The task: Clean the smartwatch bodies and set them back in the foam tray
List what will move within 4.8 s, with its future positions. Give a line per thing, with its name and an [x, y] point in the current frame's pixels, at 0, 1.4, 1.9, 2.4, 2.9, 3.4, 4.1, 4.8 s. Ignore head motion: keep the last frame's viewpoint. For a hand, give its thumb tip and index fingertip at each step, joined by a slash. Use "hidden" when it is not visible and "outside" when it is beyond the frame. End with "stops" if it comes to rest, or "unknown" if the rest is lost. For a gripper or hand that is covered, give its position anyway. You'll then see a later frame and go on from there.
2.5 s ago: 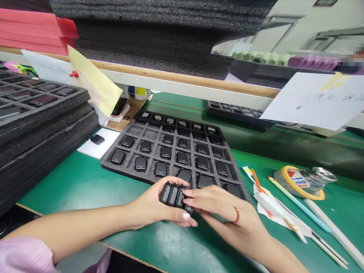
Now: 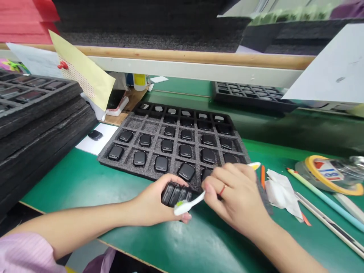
stack of black smartwatch bodies: [177, 195] [177, 198] [175, 199] [180, 199] [180, 203] [173, 210] [174, 213] [171, 203]
white and yellow toothbrush: [215, 190] hidden [300, 187] stops
left hand: [194, 222]/[184, 187] [198, 234]/[180, 184] [197, 233]/[180, 178] [200, 259]/[183, 183] [197, 233]/[192, 190] [207, 265]/[208, 221] [190, 239]/[201, 201] [188, 214]/[190, 190]

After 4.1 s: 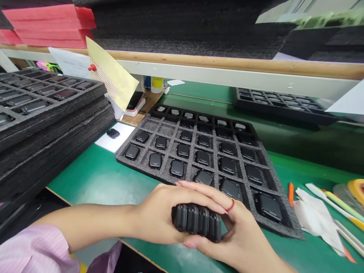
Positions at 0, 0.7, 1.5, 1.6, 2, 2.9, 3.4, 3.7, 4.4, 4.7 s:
stack of black smartwatch bodies: [196, 221] [192, 210] [190, 208] [190, 209] [191, 208] [190, 208] [200, 215] [205, 213] [197, 207] [197, 207]
left hand: [213, 252]/[227, 213] [210, 225]/[214, 200] [205, 215]/[213, 199] [205, 215]/[212, 199] [204, 215]/[211, 198] [206, 219]/[212, 197] [217, 248]/[229, 195] [226, 269]/[218, 180] [219, 247]/[204, 194] [211, 231]/[203, 193]
right hand: [180, 241]/[181, 182] [208, 199]/[186, 174] [199, 204]/[184, 174] [198, 203]/[184, 175] [197, 205]/[182, 174] [202, 208]/[186, 173] [177, 227]/[193, 163] [184, 215]/[207, 163] [182, 210]/[188, 173] [184, 208]/[188, 174]

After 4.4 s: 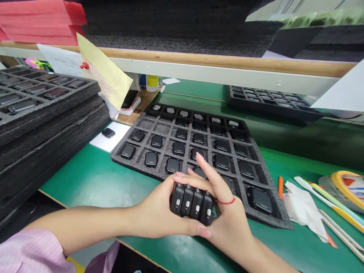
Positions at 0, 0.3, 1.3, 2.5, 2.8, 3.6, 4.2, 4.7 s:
long orange stick: [280, 189] [280, 189] [280, 189] [280, 189] [280, 189] [289, 198] [338, 162] outside
left hand: [212, 241]/[198, 190] [205, 226]/[198, 189] [201, 222]/[194, 190] [216, 243]/[197, 189] [214, 235]/[194, 187] [209, 243]/[201, 194] [208, 227]/[195, 193] [204, 224]/[195, 193]
right hand: [177, 207]/[182, 170] [179, 205]/[182, 171] [181, 199]/[190, 158] [179, 203]/[184, 167] [177, 200]/[189, 157] [281, 165]/[285, 168] [311, 154]/[301, 160] outside

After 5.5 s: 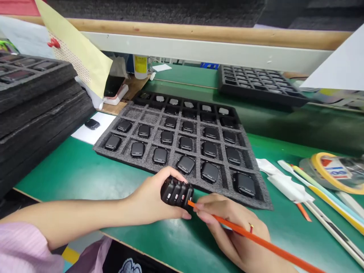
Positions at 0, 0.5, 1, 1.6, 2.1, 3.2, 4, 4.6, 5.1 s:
stack of black smartwatch bodies: [177, 193] [177, 193] [174, 191] [174, 190] [173, 189] [173, 194] [181, 204] [186, 209] [186, 208]
white and yellow toothbrush: [317, 192] [317, 192] [317, 192] [317, 188] [223, 214] [307, 193] stops
long orange stick: [256, 239] [238, 236] outside [274, 195] stops
left hand: [192, 221]/[183, 185] [189, 219]/[181, 185] [190, 215]/[179, 183] [190, 215]/[178, 182] [188, 214]/[177, 177] [195, 234]/[178, 177] [173, 172]/[191, 182] [173, 173]/[192, 183] [185, 217]/[191, 185]
right hand: [202, 213]/[198, 217] [198, 211]/[196, 218] [266, 174]/[256, 191] [316, 172]/[323, 183] [221, 196]/[227, 213] [300, 162]/[302, 157] [170, 206]/[184, 156] [162, 217]/[192, 154] [166, 212]/[191, 155]

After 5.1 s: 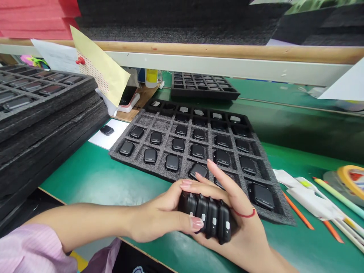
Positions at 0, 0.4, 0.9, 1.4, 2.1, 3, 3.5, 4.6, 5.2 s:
stack of black smartwatch bodies: [205, 216] [202, 215] [196, 215] [190, 212] [193, 225] [203, 218] [199, 216] [190, 215] [189, 215]
left hand: [205, 225]/[208, 193] [208, 217]/[206, 190] [211, 229]/[203, 192] [213, 246]/[203, 190] [208, 248]/[219, 213] outside/[199, 162] [219, 258]/[216, 218] [210, 240]/[214, 208] [210, 238]/[211, 206]
right hand: [183, 219]/[210, 164] [181, 217]/[204, 164] [183, 214]/[200, 168] [187, 258]/[210, 179] [225, 187]/[192, 168] [185, 216]/[218, 161] [180, 229]/[204, 171] [241, 177]/[226, 160] [227, 192]/[212, 195]

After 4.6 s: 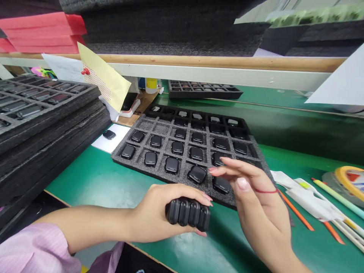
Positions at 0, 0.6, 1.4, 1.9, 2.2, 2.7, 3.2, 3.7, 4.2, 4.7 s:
stack of black smartwatch bodies: [188, 214] [187, 213] [184, 202] [186, 205] [190, 213] [189, 210] [190, 211] [189, 210] [188, 207] [189, 210]
long orange stick: [296, 211] [296, 211] [291, 194] [289, 189] [298, 171] [292, 200] [285, 242] [289, 234] [342, 184] [295, 227]
left hand: [207, 237]/[210, 206] [207, 235]/[208, 205] [202, 226]/[200, 194] [200, 224]/[201, 197] [201, 226]/[208, 205] [202, 227]/[206, 202] [203, 227]/[206, 204] [202, 224]/[207, 204] [203, 226]/[206, 199] [202, 226]/[208, 204]
right hand: [234, 177]/[221, 161] [221, 191]/[208, 193] [258, 163]/[253, 160] [288, 185]/[293, 197] [296, 173]/[281, 176] [236, 193]/[230, 202] [231, 222]/[225, 221] [227, 213]/[223, 218] [328, 170]/[309, 180] [279, 175]/[287, 185]

